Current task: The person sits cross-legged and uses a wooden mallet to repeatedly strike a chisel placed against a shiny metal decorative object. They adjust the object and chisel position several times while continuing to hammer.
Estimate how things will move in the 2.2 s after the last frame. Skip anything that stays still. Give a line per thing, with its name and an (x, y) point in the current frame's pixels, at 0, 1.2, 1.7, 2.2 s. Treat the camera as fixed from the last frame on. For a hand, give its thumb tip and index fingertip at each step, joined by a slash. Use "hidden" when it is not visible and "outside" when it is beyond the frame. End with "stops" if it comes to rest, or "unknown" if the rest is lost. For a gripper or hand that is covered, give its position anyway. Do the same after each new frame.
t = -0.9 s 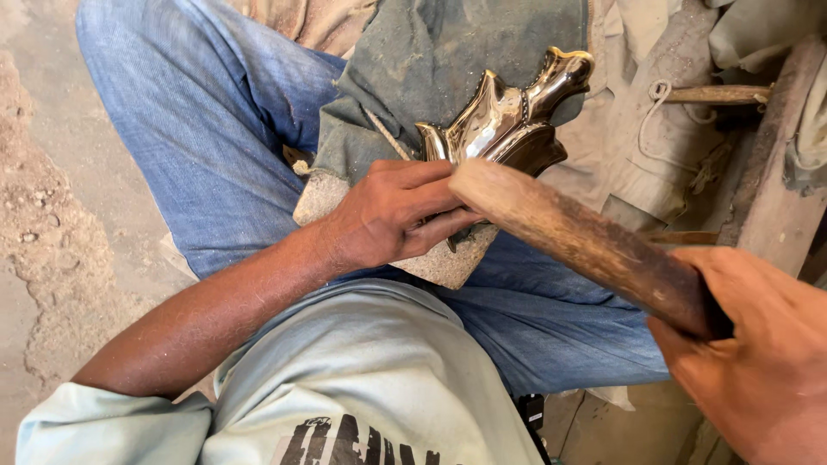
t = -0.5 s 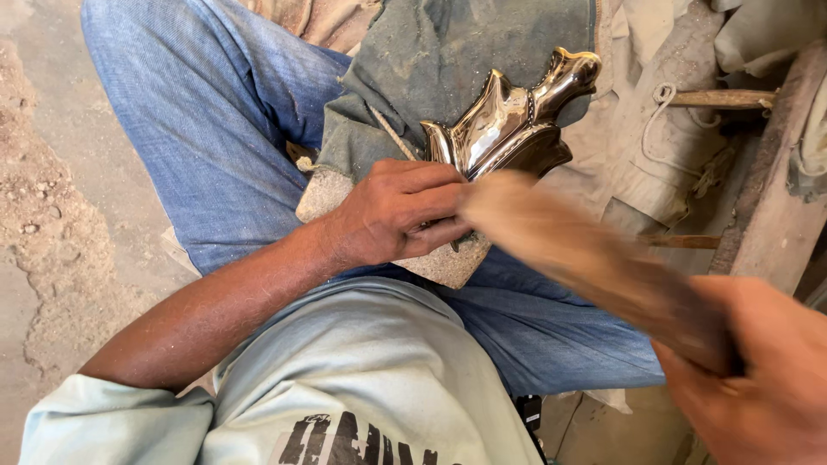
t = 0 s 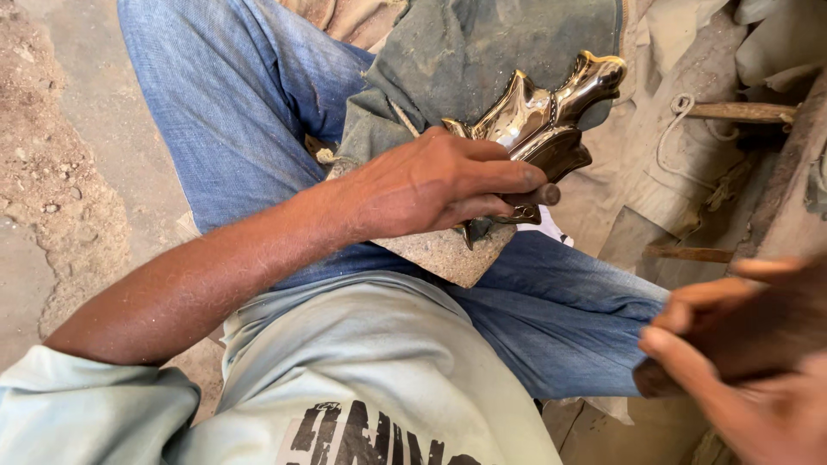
wooden mallet: (756, 333) (599, 238) (573, 236) (659, 218)
metal chisel: (536, 195) hidden hidden (490, 166)
left hand: (506, 219)/(542, 175) (483, 210)/(486, 182) (468, 212)/(466, 191) (496, 200)/(479, 174)
right hand: (654, 325)/(685, 305) (690, 304)/(711, 232) (687, 303)/(702, 221) (715, 282)/(762, 216)

